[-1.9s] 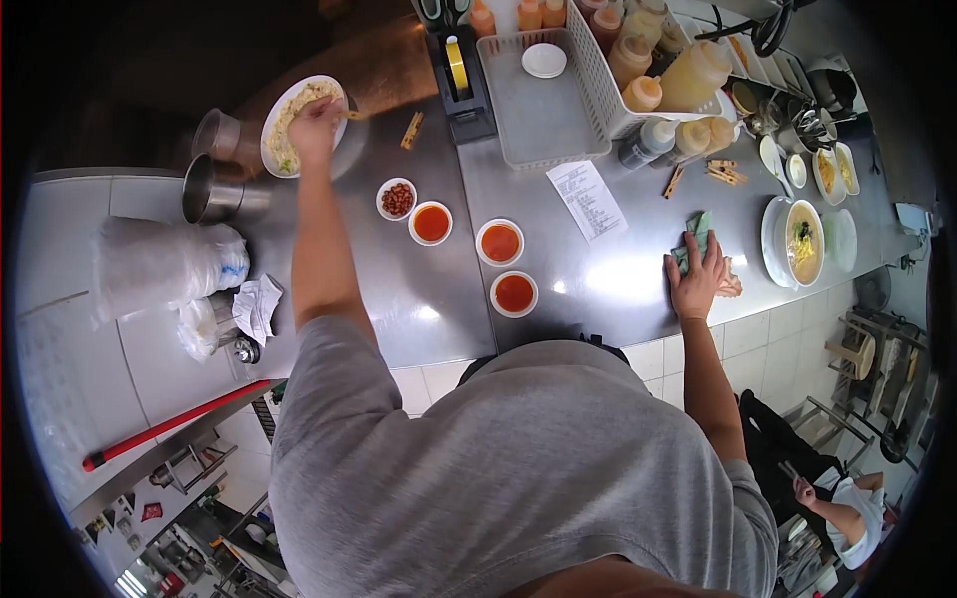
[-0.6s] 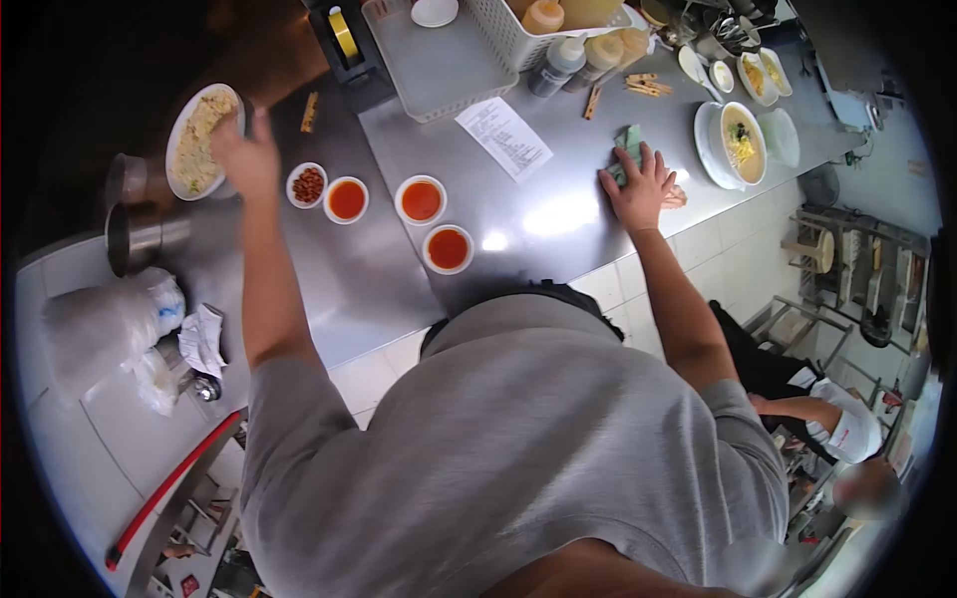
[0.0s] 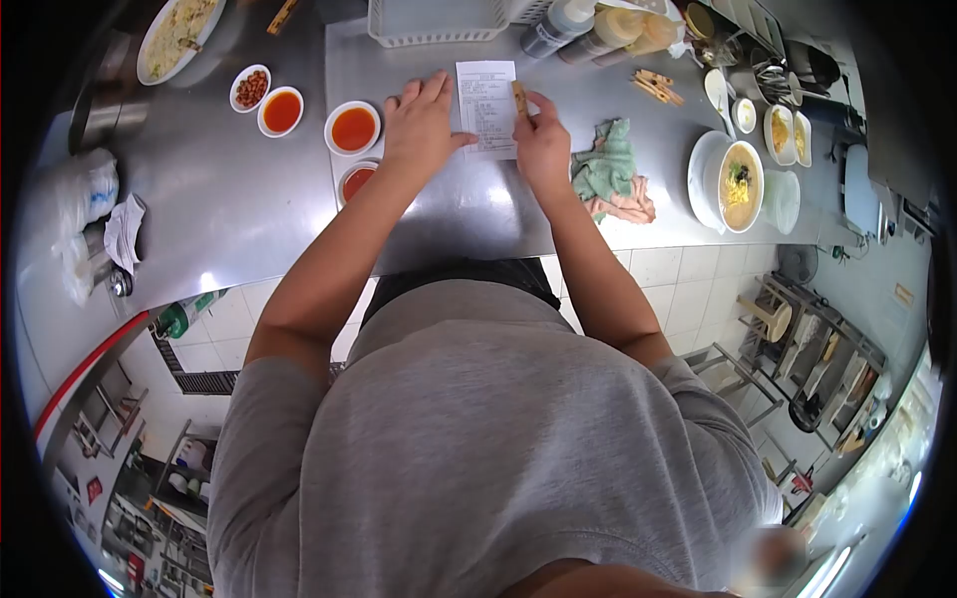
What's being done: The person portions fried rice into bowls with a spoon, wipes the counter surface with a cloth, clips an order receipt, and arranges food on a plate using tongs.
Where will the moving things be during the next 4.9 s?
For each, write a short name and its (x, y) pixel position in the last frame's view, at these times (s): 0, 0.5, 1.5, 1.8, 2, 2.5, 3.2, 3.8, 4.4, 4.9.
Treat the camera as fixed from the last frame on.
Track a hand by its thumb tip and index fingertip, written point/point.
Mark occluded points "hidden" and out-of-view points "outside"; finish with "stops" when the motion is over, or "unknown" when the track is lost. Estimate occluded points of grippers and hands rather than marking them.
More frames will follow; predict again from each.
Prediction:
green and pink wiping cloths: (612, 173) (612, 173) (612, 173) (612, 173) (612, 173) (612, 173) (612, 173) (611, 187) (597, 196) (597, 196)
paper order receipt: (487, 108) (479, 103) (484, 105) (485, 106) (484, 106) (483, 105) (482, 106) (469, 80) stops
wooden clothespin: (520, 102) (495, 116) (503, 150) (483, 154) (514, 143) (506, 149) (525, 125) (545, 97) (482, 99) (521, 53)
left hand: (466, 130)/(448, 79) (469, 140)/(469, 86) (470, 157)/(459, 83) (467, 158)/(462, 81) unknown
right hand: (522, 116)/(529, 106) (499, 122)/(510, 116) (506, 157)/(515, 155) (485, 164)/(494, 157) (508, 158)/(519, 154) (506, 163)/(516, 159) (518, 138)/(534, 129) (592, 211)/(598, 178) (481, 106)/(490, 103) (573, 105)/(600, 83)

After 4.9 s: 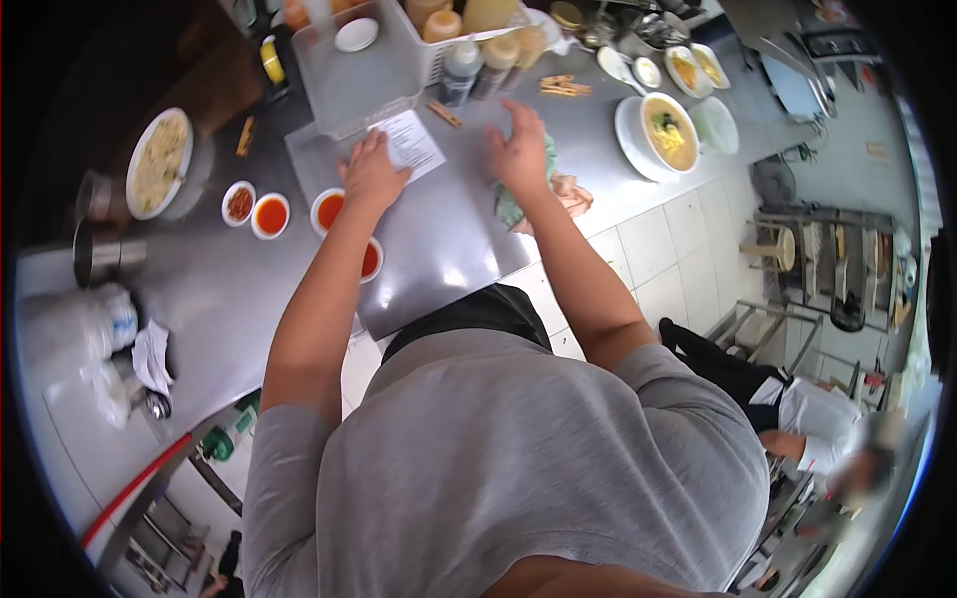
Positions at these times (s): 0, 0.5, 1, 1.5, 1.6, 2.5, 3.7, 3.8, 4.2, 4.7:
green and pink wiping cloths: (541, 191) (563, 173) (536, 180) (536, 180) (536, 180) (536, 180) (536, 180) (536, 180) (536, 180) (544, 176)
bowl of soup on a white plate: (662, 135) (666, 132) (666, 134) (677, 134) (677, 134) (661, 136) (254, 280) (230, 295) (207, 306) (209, 300)
wooden clothespin: hidden (560, 78) (560, 78) (554, 79) (571, 71) (617, 111) (198, 291) (181, 305) hidden hidden
left hand: (405, 170)/(381, 133) (575, 173)/(565, 144) (640, 110)/(624, 119) (541, 79)/(534, 74) (560, 76)/(555, 72) (644, 129)/(629, 140) (206, 322)/(228, 315) (187, 333)/(209, 327) (173, 331)/(188, 323) (182, 246)/(180, 230)
right hand: (494, 129)/(505, 102) (706, 114)/(708, 114) (700, 131)/(681, 139) (715, 128)/(711, 124) (719, 126)/(716, 120) (691, 124)/(674, 129) (291, 211)/(301, 203) (260, 232)/(273, 219) (223, 270)/(235, 252) (505, 172)/(522, 144)

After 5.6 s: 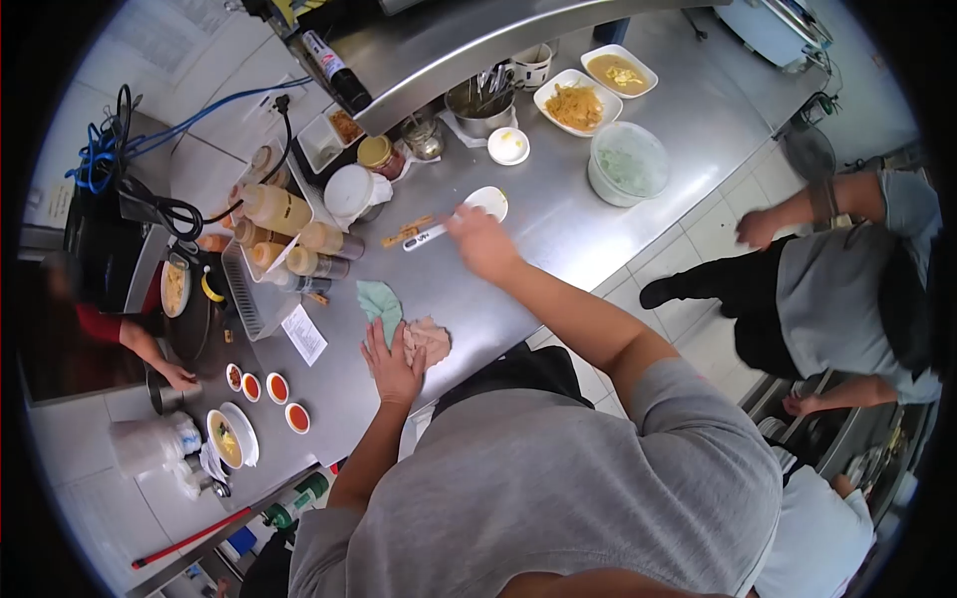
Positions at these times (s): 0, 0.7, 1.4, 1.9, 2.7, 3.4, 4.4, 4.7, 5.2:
green and pink wiping cloths: (401, 323) (402, 323) (484, 287) (448, 191) (603, 261) (696, 259) (403, 265) (419, 371) (439, 357)
pair of wooden clothespins: (405, 232) (405, 232) (393, 231) (384, 230) (402, 256) stops
white rice paddle: (464, 215) (443, 130) (488, 106) stops
small white dish: (508, 145) (508, 145) (508, 145) (508, 145) (496, 152) (451, 166) stops
left hand: (422, 350)/(401, 325) (421, 349)/(402, 325) (412, 234)/(421, 205) (387, 241)/(375, 228) (497, 174)/(495, 169) (410, 252)/(402, 225) (364, 354)/(349, 343) (335, 365)/(317, 353) (367, 298)/(341, 279)
right hand: (462, 238)/(450, 220) (437, 152)/(431, 138) (443, 344)/(423, 308) (432, 206)/(436, 172) (590, 291)/(591, 256) (700, 262)/(700, 254) (375, 300)/(359, 282) (418, 414)/(408, 412) (417, 407)/(400, 380)

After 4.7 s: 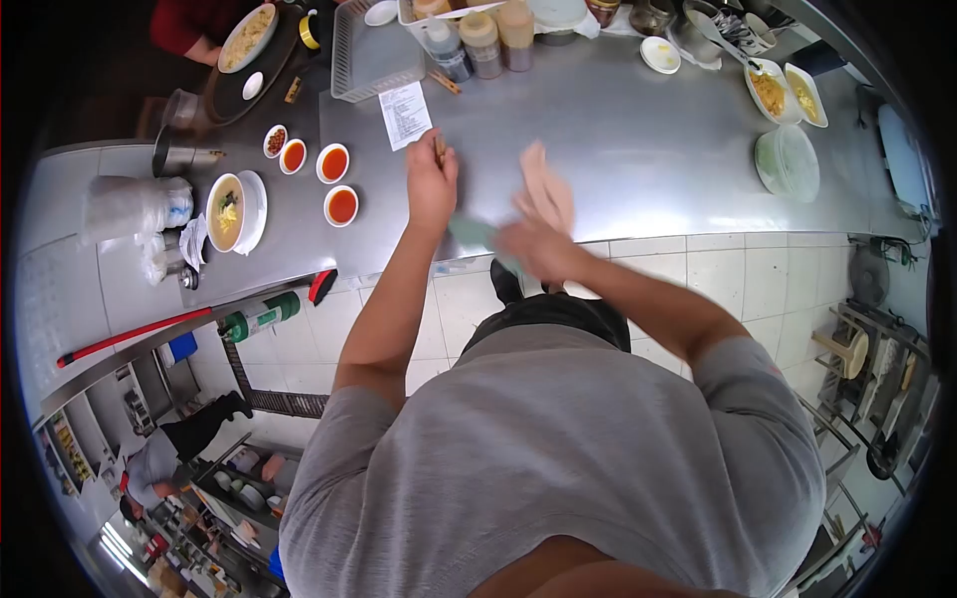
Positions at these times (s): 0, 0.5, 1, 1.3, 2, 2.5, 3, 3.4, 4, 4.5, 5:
green and pink wiping cloths: (520, 212) (550, 211) (810, 216) (854, 203) (871, 202) (921, 254) (872, 180) (846, 174) (843, 155) (840, 140) (841, 140)
clear plastic tub of chopped greens: (787, 163) (787, 163) (787, 163) (789, 160) (778, 185) (814, 165) (836, 208) (838, 244) (827, 198) (833, 192) (833, 192)
left hand: (451, 152)/(436, 129) (534, 104)/(515, 70) (762, 164)/(757, 134) (818, 194)/(822, 152) (807, 163)/(790, 146) (837, 159)/(823, 159) (847, 210)/(838, 211) (842, 265)/(835, 265) (831, 213)/(821, 209) (821, 262)/(805, 256) (814, 256)/(801, 245)
right hand: (515, 254)/(504, 247) (516, 246)/(515, 207) (805, 224)/(817, 213) (854, 194)/(863, 193) (874, 199)/(878, 195) (924, 259)/(922, 255) (874, 192)/(874, 183) (851, 189)/(851, 168) unknown

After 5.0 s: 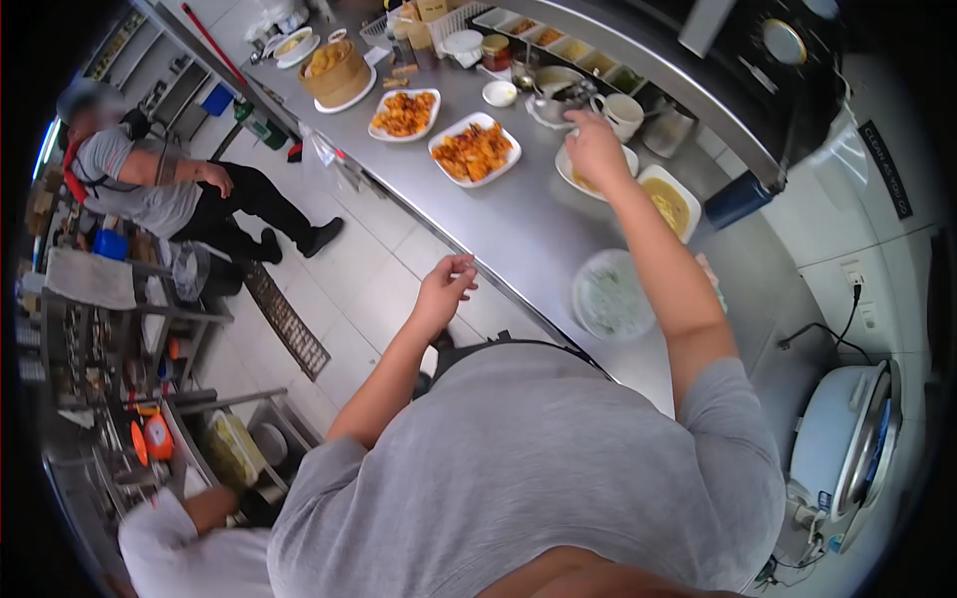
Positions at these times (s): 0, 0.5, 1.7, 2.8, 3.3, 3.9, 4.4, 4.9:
metal tongs: hidden (566, 77) (444, 152) (458, 138) (455, 146) (435, 101) (432, 103) (441, 150)
left hand: (472, 272)/(472, 259) (318, 260)/(321, 260) (323, 197)/(329, 193) (333, 197)/(341, 192) (332, 206)/(336, 205) (364, 166)/(368, 168) (356, 173)/(360, 178) (312, 91)/(327, 91)
right hand: (572, 134)/(569, 115) (583, 59)/(595, 59) (444, 155)/(456, 171) (454, 147)/(465, 153) (447, 165)/(467, 155) (431, 110)/(447, 105) (427, 122)/(445, 113) (436, 159)/(453, 164)

